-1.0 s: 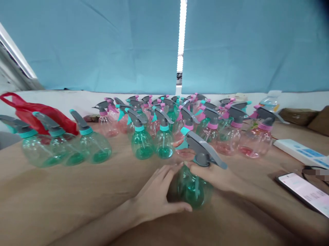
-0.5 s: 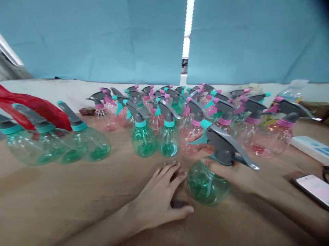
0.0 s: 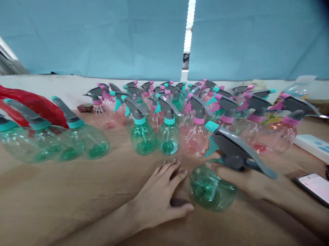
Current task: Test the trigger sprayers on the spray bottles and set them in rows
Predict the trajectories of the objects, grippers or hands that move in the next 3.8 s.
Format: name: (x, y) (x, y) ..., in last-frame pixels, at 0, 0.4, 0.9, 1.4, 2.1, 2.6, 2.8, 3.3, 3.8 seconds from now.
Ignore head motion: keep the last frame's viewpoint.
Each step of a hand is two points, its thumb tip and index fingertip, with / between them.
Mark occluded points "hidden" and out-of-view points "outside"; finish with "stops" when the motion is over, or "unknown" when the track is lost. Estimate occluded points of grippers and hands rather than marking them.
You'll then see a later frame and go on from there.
green spray bottle with grey trigger head: (217, 180) (215, 176) (214, 175) (211, 174) (206, 173) (211, 176) (213, 179) (215, 180) (216, 180)
left hand: (191, 210)/(189, 174) (187, 206)/(187, 174) (187, 206)/(186, 173) (187, 206)/(186, 174) (189, 203)/(186, 173) (188, 201)/(187, 172) stops
right hand: (209, 162)/(200, 160) (201, 155)/(194, 159) (197, 155)/(188, 153) unknown

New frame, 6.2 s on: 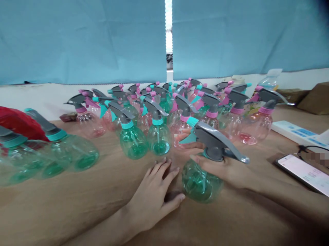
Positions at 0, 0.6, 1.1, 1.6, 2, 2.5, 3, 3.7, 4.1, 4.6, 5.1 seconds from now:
right hand: (190, 156)/(183, 162) (191, 154)/(192, 164) (188, 155)/(188, 162) (191, 156)/(182, 150) (197, 161)/(194, 166) (198, 161)/(188, 155) (190, 154)/(190, 163) (190, 153)/(186, 156) (189, 155)/(191, 166) (197, 159)/(195, 160) (194, 157)/(185, 152)

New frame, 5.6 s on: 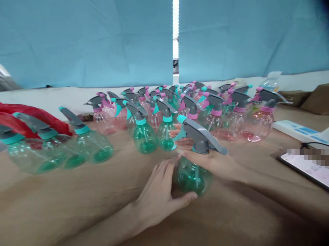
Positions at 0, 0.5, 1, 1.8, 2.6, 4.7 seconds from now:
green spray bottle with grey trigger head: (195, 168) (135, 178) (120, 147) (116, 139) (120, 136) (120, 136)
green spray bottle with grey trigger head: (144, 133) (144, 133) (143, 136) (147, 141) (199, 169) hidden
left hand: (194, 194)/(183, 161) (137, 192)/(125, 166) (118, 157)/(107, 140) (120, 152)/(100, 127) (210, 192)/(193, 156) (200, 183)/(203, 155)
right hand: (180, 153)/(173, 127) (91, 181)/(100, 149) (126, 123)/(132, 116) (135, 119)/(144, 120) (212, 162)/(212, 143) unknown

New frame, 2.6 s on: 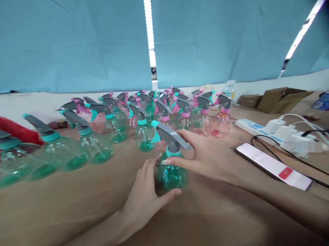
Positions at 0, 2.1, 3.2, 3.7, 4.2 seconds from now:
green spray bottle with grey trigger head: (172, 168) hidden (192, 165) (194, 164) (195, 164)
left hand: (175, 186)/(162, 156) (172, 180)/(174, 155) (174, 186)/(173, 157) (177, 186)/(173, 159) (176, 185)/(173, 160)

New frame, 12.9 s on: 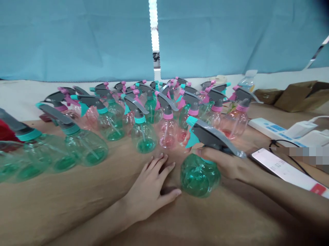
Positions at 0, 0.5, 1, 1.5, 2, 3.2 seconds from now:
green spray bottle with grey trigger head: hidden (204, 168) (185, 175) (170, 181) (107, 188) (103, 145)
green spray bottle with grey trigger head: (143, 131) (143, 131) (143, 131) (143, 131) (143, 131) (142, 140)
left hand: (179, 192)/(175, 165) (179, 192)/(175, 164) (179, 192)/(178, 164) (167, 208)/(159, 169) (123, 196)/(113, 166) (110, 158)/(99, 139)

